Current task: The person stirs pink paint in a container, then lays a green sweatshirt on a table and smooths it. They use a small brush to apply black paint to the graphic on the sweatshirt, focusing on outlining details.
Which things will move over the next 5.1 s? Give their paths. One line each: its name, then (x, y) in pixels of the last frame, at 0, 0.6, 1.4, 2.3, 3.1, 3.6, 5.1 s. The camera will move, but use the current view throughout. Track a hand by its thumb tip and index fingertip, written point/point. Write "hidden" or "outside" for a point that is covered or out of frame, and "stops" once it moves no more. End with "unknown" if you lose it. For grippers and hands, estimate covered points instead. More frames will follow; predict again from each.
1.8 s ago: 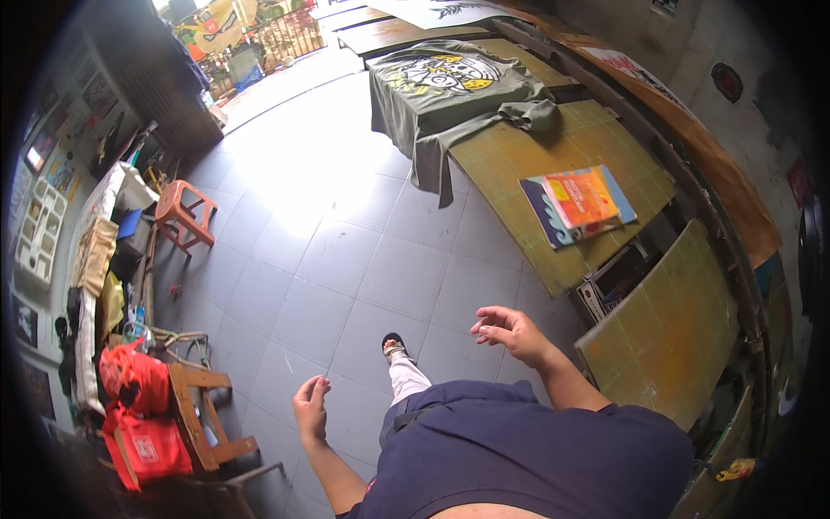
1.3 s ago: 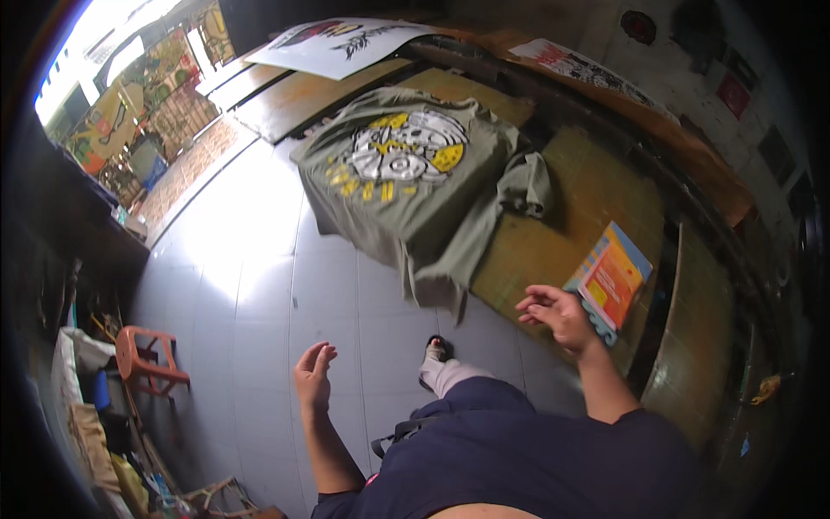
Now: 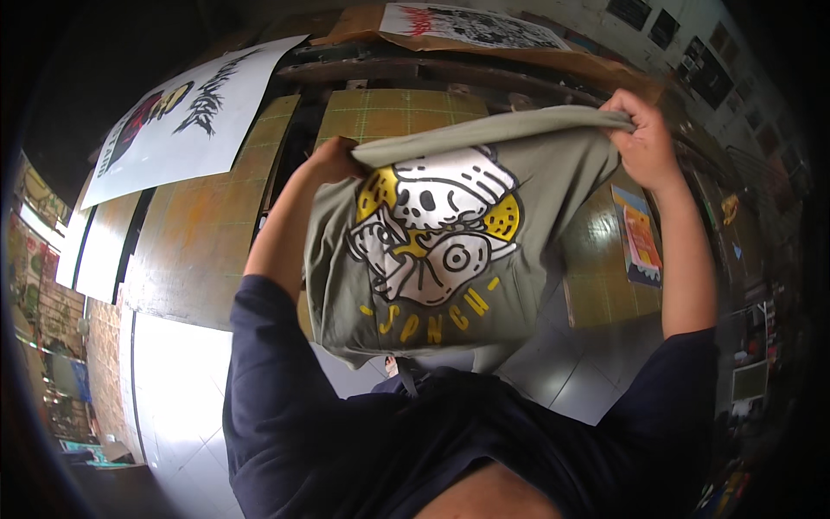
green shirt with skull graphic: (434, 234) (593, 347) (587, 379) (677, 376) (633, 351) (600, 362) (525, 418)
left hand: (362, 181)/(362, 148) (383, 315)/(309, 236) (379, 345)/(323, 304) (600, 425)/(584, 388) (471, 346)/(465, 336) (404, 353)/(395, 338) (226, 420)/(212, 401)
right hand: (600, 125)/(613, 126) (727, 247)/(738, 254) (740, 233)/(741, 227) (748, 291)/(747, 271) (759, 262)/(759, 244) (731, 259)/(730, 240) (675, 299)/(672, 293)

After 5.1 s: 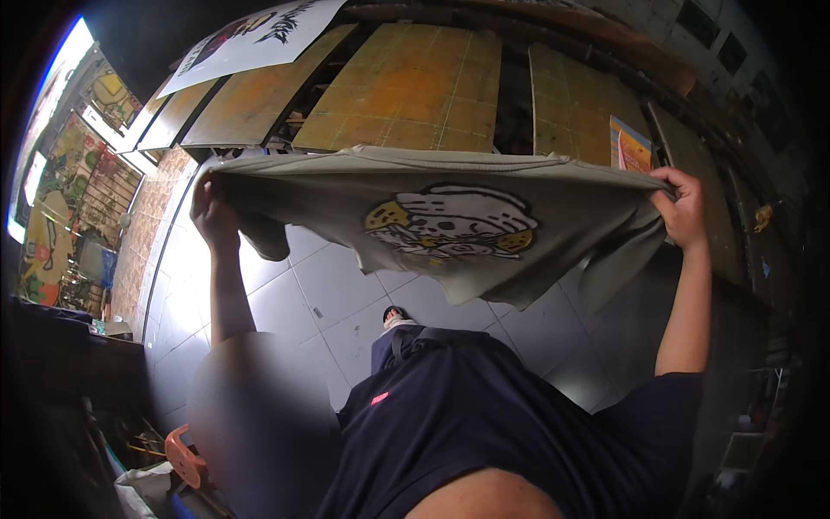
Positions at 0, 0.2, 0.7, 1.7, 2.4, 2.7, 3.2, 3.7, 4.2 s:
green shirt with skull graphic: (447, 221) (411, 191) (414, 79) (423, 138) (421, 144) (422, 136) stops
left hand: (219, 182)/(218, 166) (178, 143)/(175, 135) outside (405, 83)/(389, 66) (398, 54)/(392, 51) (402, 51)/(389, 38) (413, 112)/(404, 79) (434, 109)/(424, 79) (448, 106)/(440, 80)
right hand: (653, 184)/(649, 175) (634, 185)/(633, 179) (593, 25)/(598, 23) (459, 95)/(478, 84) (480, 64)/(488, 69) (464, 65)/(479, 51) (436, 108)/(453, 90) (471, 95)/(482, 85) (472, 94)/(483, 86)

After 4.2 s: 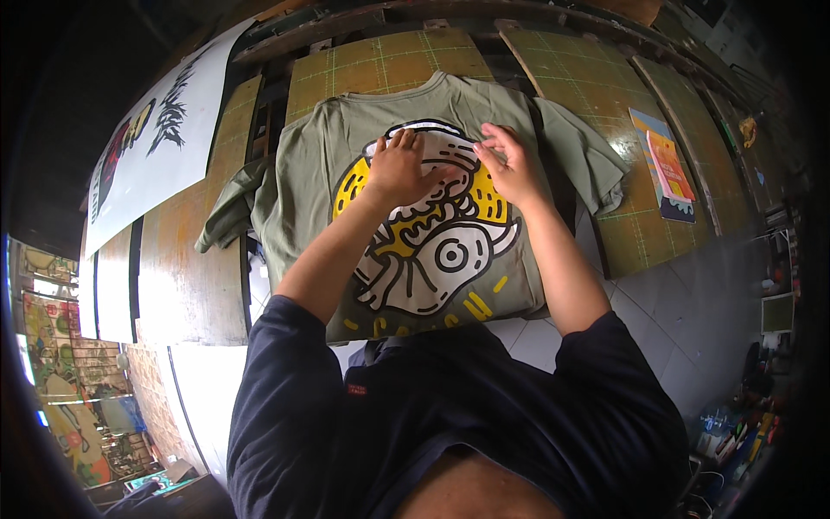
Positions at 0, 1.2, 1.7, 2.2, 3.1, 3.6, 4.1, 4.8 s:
left hand: (449, 173)/(417, 132) (431, 172)/(403, 128) (431, 286)/(406, 218) (402, 186)/(372, 150) (403, 184)/(365, 141) (414, 192)/(376, 140) (410, 196)/(351, 154) (412, 196)/(367, 151)
right hand: (476, 148)/(481, 126) (492, 139)/(489, 126) (484, 147)/(483, 133) stops

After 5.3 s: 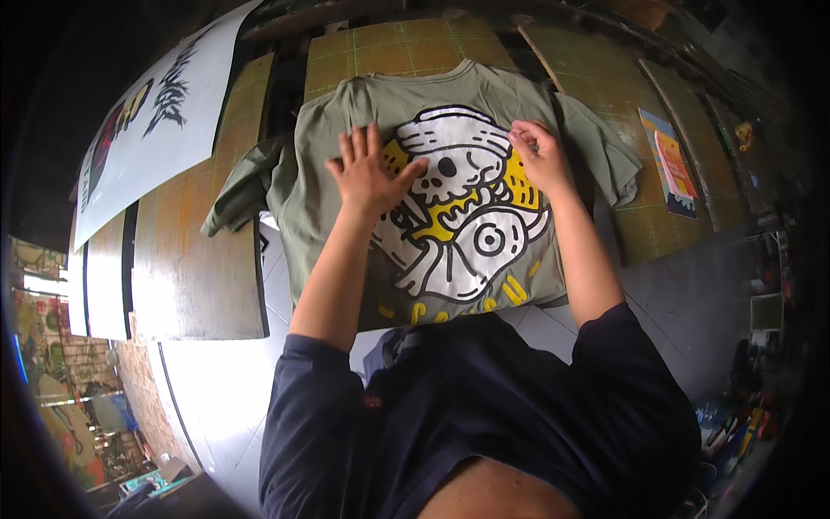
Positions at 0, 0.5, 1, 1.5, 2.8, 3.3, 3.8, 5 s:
left hand: (421, 163)/(370, 126) (365, 164)/(324, 138) (604, 154)/(590, 101) (561, 284)/(545, 272) (687, 312)/(686, 311) (736, 340)/(733, 332) (731, 321)/(728, 316) (754, 296)/(752, 295)
right hand: (510, 137)/(513, 127) (620, 248)/(629, 239) (510, 450)/(510, 451) (630, 408)/(627, 409) (690, 417)/(689, 416) (697, 415)/(695, 415) (732, 384)/(730, 386) (758, 346)/(756, 348)

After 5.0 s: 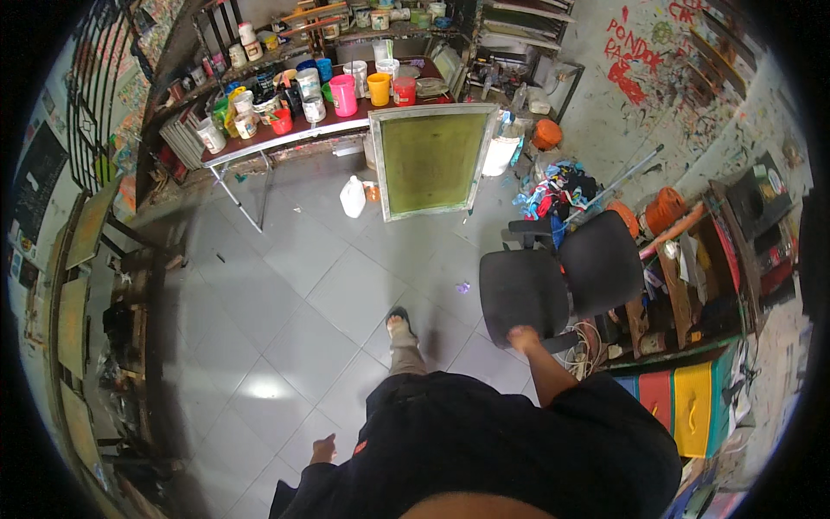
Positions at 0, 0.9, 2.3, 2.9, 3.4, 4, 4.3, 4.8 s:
small thin paint brush: hidden hidden (342, 74) (305, 69) (294, 84) stops
left hand: (335, 435)/(336, 433) (336, 252)/(335, 268) (315, 257)/(323, 269) (254, 233)/(258, 247) (254, 250)/(259, 268) (264, 265)/(270, 280) (272, 275)/(278, 288) (278, 278)/(279, 293)
right hand: (511, 337)/(514, 337) (456, 108)/(458, 108) (346, 76)/(345, 75) (306, 69)/(310, 69) (298, 80)/(300, 80) stops

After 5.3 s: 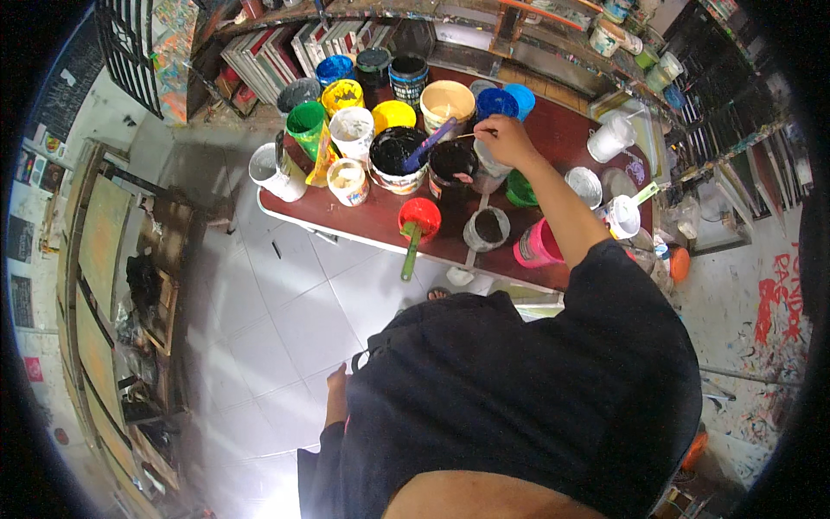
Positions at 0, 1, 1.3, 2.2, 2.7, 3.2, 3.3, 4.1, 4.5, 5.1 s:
small thin paint brush: (466, 136) (485, 145) (479, 134) (216, 435) (210, 491) outside outside outside outside outside
left hand: (342, 360)/(345, 371) (340, 364)/(341, 377) (341, 357)/(347, 369) (387, 463)/(400, 453) outside/(339, 513) (361, 518)/(374, 510) outside/(369, 518) outside outside outside
right hand: (478, 136)/(477, 133) (486, 154)/(484, 153) (487, 137)/(485, 137) (215, 429)/(219, 432) (211, 489)/(214, 490) outside outside outside outside outside

